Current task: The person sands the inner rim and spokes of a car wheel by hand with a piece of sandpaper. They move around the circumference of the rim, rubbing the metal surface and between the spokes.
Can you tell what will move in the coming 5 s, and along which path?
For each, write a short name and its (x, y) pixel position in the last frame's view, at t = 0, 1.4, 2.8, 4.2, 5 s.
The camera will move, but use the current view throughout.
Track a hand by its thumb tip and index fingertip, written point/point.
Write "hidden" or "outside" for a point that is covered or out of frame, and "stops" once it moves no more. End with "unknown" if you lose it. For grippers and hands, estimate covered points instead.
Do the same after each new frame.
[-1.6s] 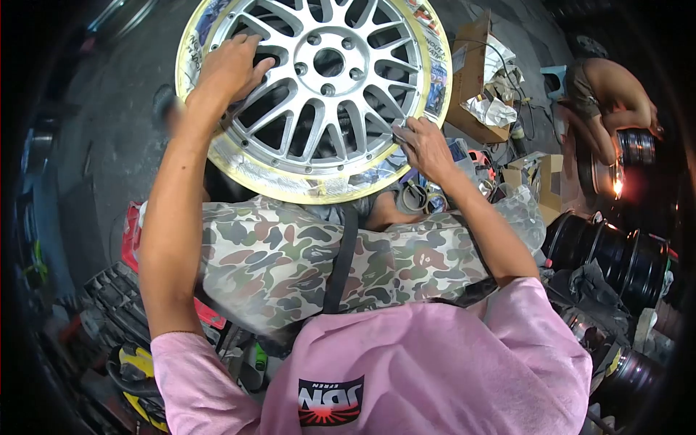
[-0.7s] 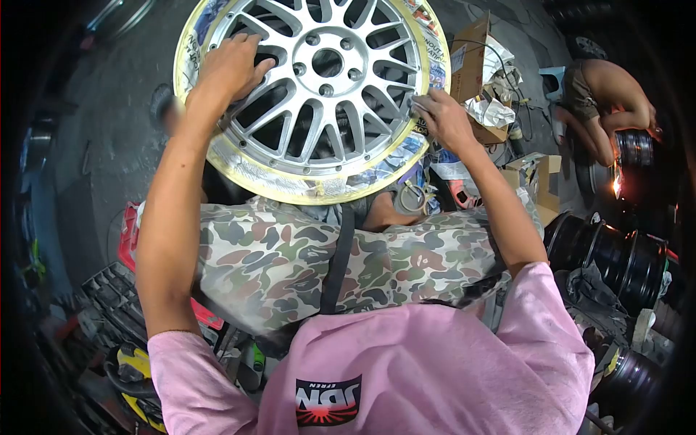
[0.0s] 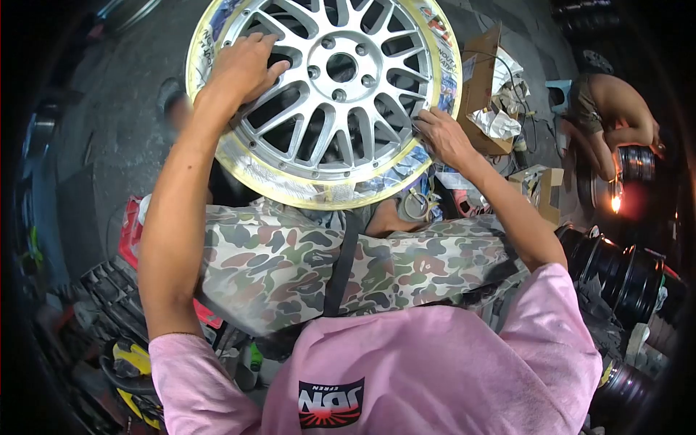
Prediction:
small purple sandpaper piece: (420, 110) (435, 90) (437, 65) (422, 24) (403, 7)
left hand: (283, 58)/(275, 31) (284, 61)/(277, 34) (256, 12)/(249, 5) (231, 9)/(213, 24) (230, 7)/(212, 24)
right hand: (425, 135)/(414, 123) (430, 88)/(438, 89) (430, 67)/(435, 60) (413, 22)/(421, 20) (404, 9)/outside

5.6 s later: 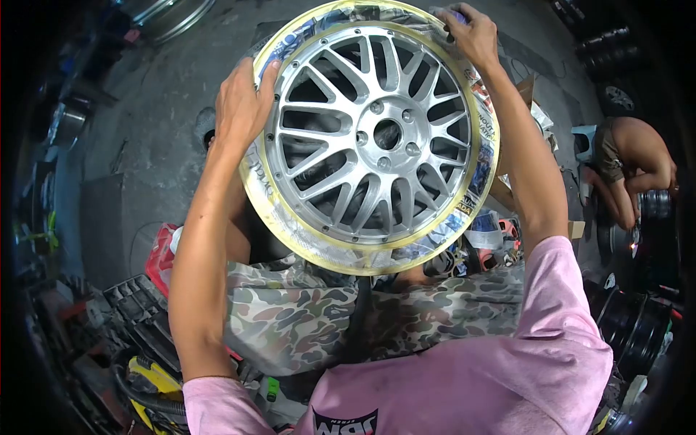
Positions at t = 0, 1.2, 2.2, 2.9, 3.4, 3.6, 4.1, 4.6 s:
small purple sandpaper piece: (457, 16) (323, 56) (352, 180) (390, 207) (378, 241) (357, 243) (381, 229) (382, 237)
left hand: (276, 60)/(256, 72) (272, 59)/(255, 67) (255, 110)/(231, 99) (284, 180)/(239, 149) (360, 239)/(365, 213) (346, 230)/(343, 209) (370, 219)/(362, 205) (371, 227)/(372, 216)
right hand: (434, 17)/(441, 18) (301, 61)/(315, 67) (339, 181)/(348, 179) (381, 204)/(385, 196) (380, 225)/(365, 216) (377, 237)/(374, 228) (400, 216)/(398, 207) (392, 231)/(390, 214)

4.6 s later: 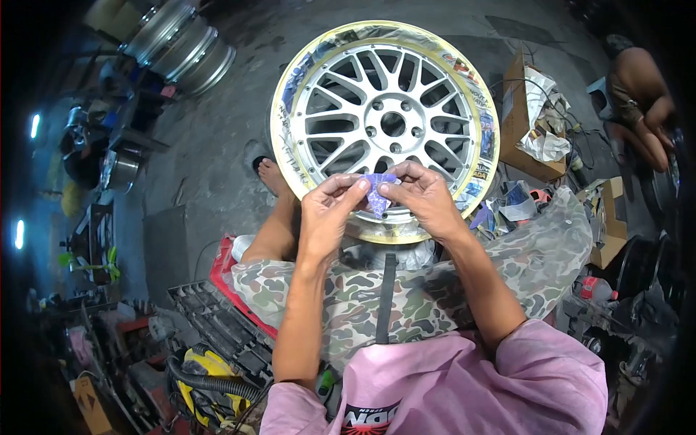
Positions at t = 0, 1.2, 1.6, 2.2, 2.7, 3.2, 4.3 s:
small purple sandpaper piece: (378, 191) (332, 96) (334, 60) (321, 67) (312, 70) (346, 48) hidden
left hand: (364, 181)/(366, 176) (289, 142)/(279, 122) (277, 96)/(267, 91) (278, 95)/(267, 91) (277, 95)/(267, 90) (267, 94)/(266, 92) (265, 95)/(264, 93)
right hand: (385, 185)/(384, 175) (339, 97)/(335, 93) (343, 67)/(332, 59) (333, 67)/(320, 61) (323, 72)/(309, 70) (358, 53)/(342, 46) (323, 82)/(311, 80)

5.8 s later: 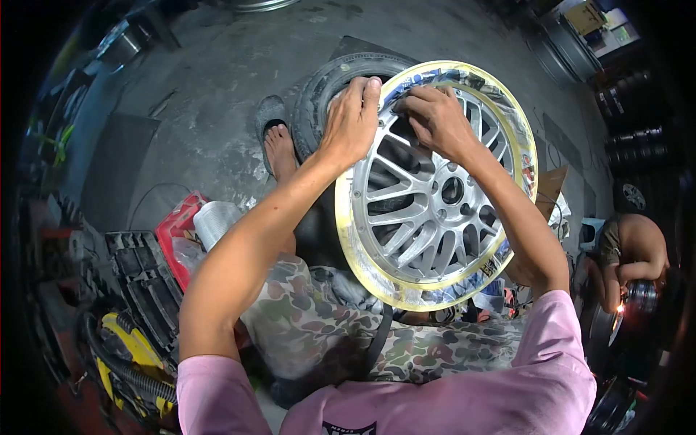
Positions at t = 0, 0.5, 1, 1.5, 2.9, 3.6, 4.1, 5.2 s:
small purple sandpaper piece: (400, 104) (459, 92) hidden hidden (484, 267) (410, 273) (398, 274) (377, 246)
left hand: (372, 77)/(371, 85) (380, 78)/(377, 87) (385, 82)/(380, 88) (390, 85)/(379, 91) (391, 91)/(377, 89) (372, 104)/(368, 90) (377, 109)/(377, 95) (391, 91)/(371, 93)
right hand: (415, 121)/(407, 109) (463, 104)/(458, 88) (510, 143)/(509, 136) (502, 130)/(500, 117) (488, 267)/(487, 260) (417, 288)/(415, 283) (393, 287)/(398, 279) (378, 261)/(376, 260)

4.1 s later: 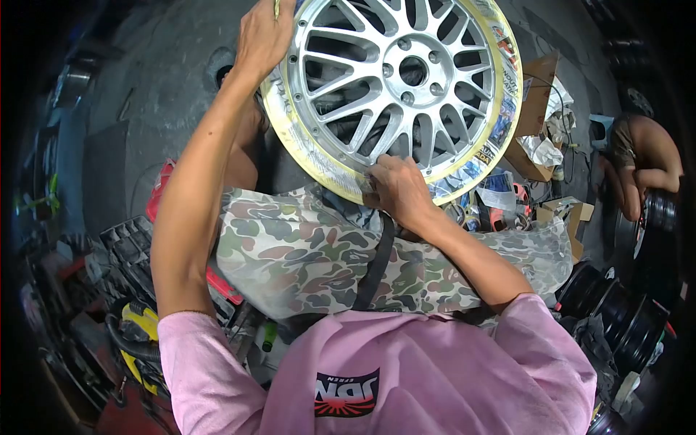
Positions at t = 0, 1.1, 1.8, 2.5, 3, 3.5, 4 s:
small purple sandpaper piece: (371, 172) (338, 146) (315, 131) (378, 148) (414, 161) (359, 166) (481, 127)
left hand: (288, 11)/outside outside/(282, 1) outside outside (359, 151)/(337, 133) (352, 204)/(348, 162) (317, 174)/(332, 140)
right hand: (369, 188)/(371, 178) (342, 161)/(340, 161) (317, 132)/(315, 129) (437, 179)/(429, 164) (419, 185)/(413, 174) (364, 188)/(366, 182) (495, 132)/(488, 134)

